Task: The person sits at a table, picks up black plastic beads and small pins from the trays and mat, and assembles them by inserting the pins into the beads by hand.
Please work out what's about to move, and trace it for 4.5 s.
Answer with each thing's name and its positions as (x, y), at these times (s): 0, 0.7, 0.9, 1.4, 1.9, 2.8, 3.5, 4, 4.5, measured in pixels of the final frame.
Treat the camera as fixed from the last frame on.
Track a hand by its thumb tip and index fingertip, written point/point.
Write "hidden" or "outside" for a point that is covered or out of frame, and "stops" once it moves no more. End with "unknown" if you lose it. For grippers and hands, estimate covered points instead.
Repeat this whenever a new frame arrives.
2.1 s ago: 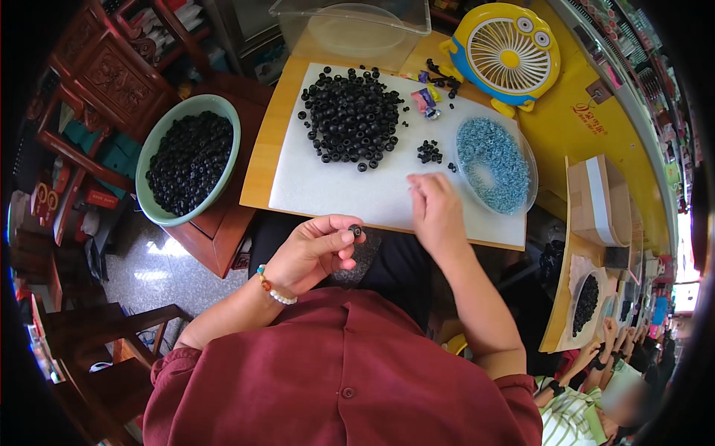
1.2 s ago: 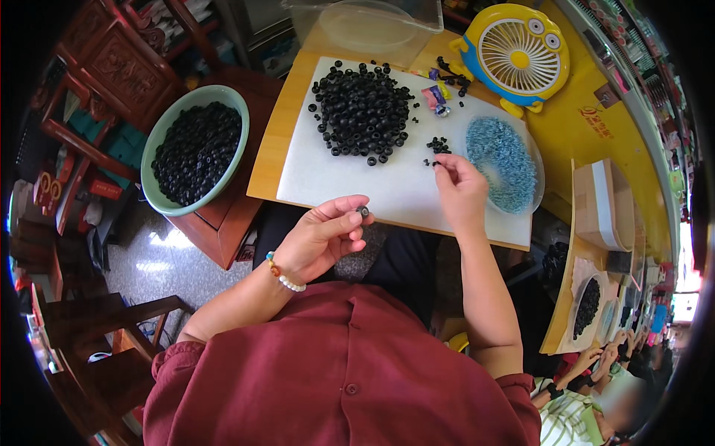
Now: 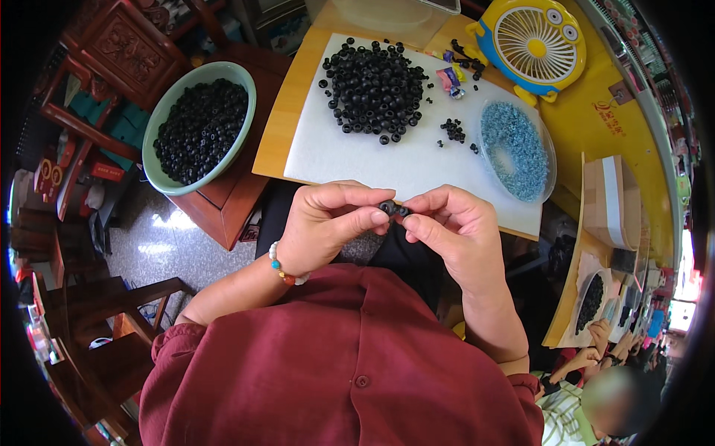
large black bead: (388, 207) (388, 219) (388, 219) (384, 236) (344, 196) hidden hidden hidden hidden
large black bead: (384, 139) (384, 139) (384, 139) (384, 139) (384, 139) (384, 139) (379, 181) (402, 197) (407, 221)
right hand: (414, 217)/(414, 206) (412, 220)/(413, 214) (411, 224)/(412, 217) (406, 229)/(390, 234) (378, 204)/(369, 205) (499, 151)/(499, 150) (513, 151)/(512, 146) (443, 198)/(444, 187) (419, 221)/(424, 207)

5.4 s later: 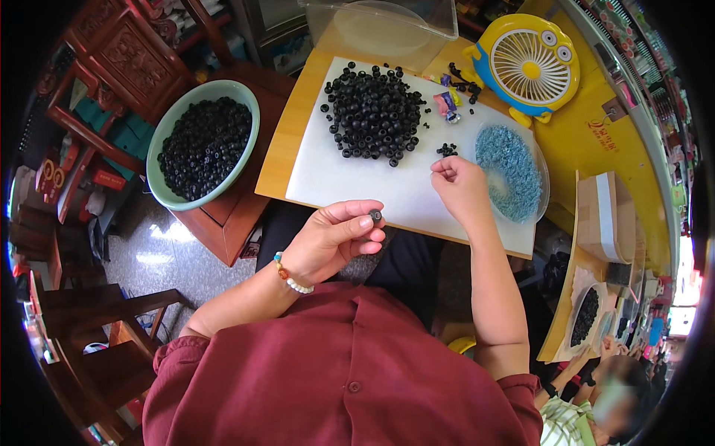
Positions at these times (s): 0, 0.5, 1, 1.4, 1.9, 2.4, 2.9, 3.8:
large black bead: (375, 215) (388, 224) (388, 241) (388, 260) (304, 173) hidden hidden hidden
small black plug: (418, 201) (402, 226) (398, 242) hidden hidden hidden hidden hidden
left hand: (367, 216)/(381, 202) (378, 224)/(390, 208) (382, 245)/(393, 225) (384, 272)/(394, 250) (302, 181)/(303, 165) (226, 153)/(224, 137) (373, 189)/(382, 178) (386, 176)/(391, 169)
right hand: (440, 176)/(442, 170) (415, 228)/(407, 217) (409, 242)/(402, 232) (403, 261)/(399, 256) (384, 220)/(382, 212) (472, 184)/(472, 171) (465, 171)/(468, 160) (431, 163)/(433, 150)

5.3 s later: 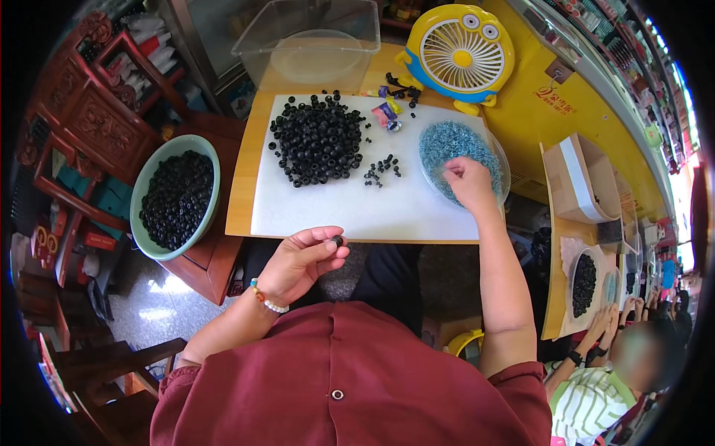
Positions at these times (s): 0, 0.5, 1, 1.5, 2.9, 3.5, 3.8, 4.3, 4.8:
large black bead: (337, 241) (342, 235) (347, 232) (351, 247) (336, 240) (335, 256) (335, 274) (268, 204) hidden
small black plug: hidden hidden hidden hidden (347, 240) (348, 255) hidden hidden hidden
small light blue pin: hidden hidden (372, 225) (358, 239) hidden hidden hidden hidden hidden
left hand: (332, 239)/(341, 229) (335, 233)/(346, 224) (340, 232)/(349, 219) (344, 247)/(354, 234) (331, 243)/(339, 227) (340, 264)/(342, 245) (340, 286)/(342, 266) (268, 211)/(267, 196) (256, 185)/(257, 175)
right hand: (454, 168)/(455, 167) (458, 166)/(460, 166) (381, 223)/(378, 216) (364, 242)/(366, 236) (356, 234)/(352, 230) (359, 245)/(356, 245) (356, 267)/(350, 270) (374, 206)/(369, 200) (451, 174)/(455, 172)

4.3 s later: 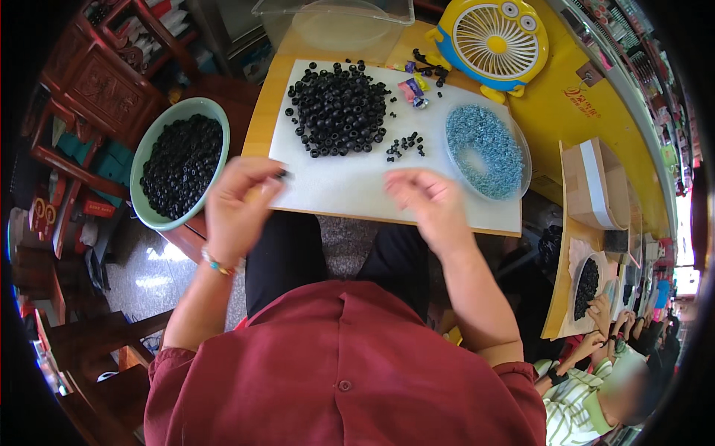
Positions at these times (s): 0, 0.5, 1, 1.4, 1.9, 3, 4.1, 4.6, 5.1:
large black bead: hidden hidden (348, 152) (360, 216) (359, 223) (347, 214) (360, 223) (360, 237) (361, 256)
small light blue pin: hidden hidden (490, 151) (389, 219) (380, 228) hidden hidden hidden hidden
left hand: (280, 181)/(280, 165) (268, 151)/(269, 141) (348, 155)/(346, 144) (355, 220)/(363, 201) (352, 227)/(362, 205) (335, 205)/(348, 202) (349, 222)/(360, 207) (353, 244)/(360, 222) (356, 266)/(365, 247)
right hand: (398, 184)/(391, 177) (474, 158)/(476, 157) (498, 152)/(497, 146) (408, 218)/(400, 209) (399, 229)/(394, 220) (394, 175)/(398, 170) (381, 217)/(375, 212) (383, 227)/(372, 224) (381, 254)/(373, 254)

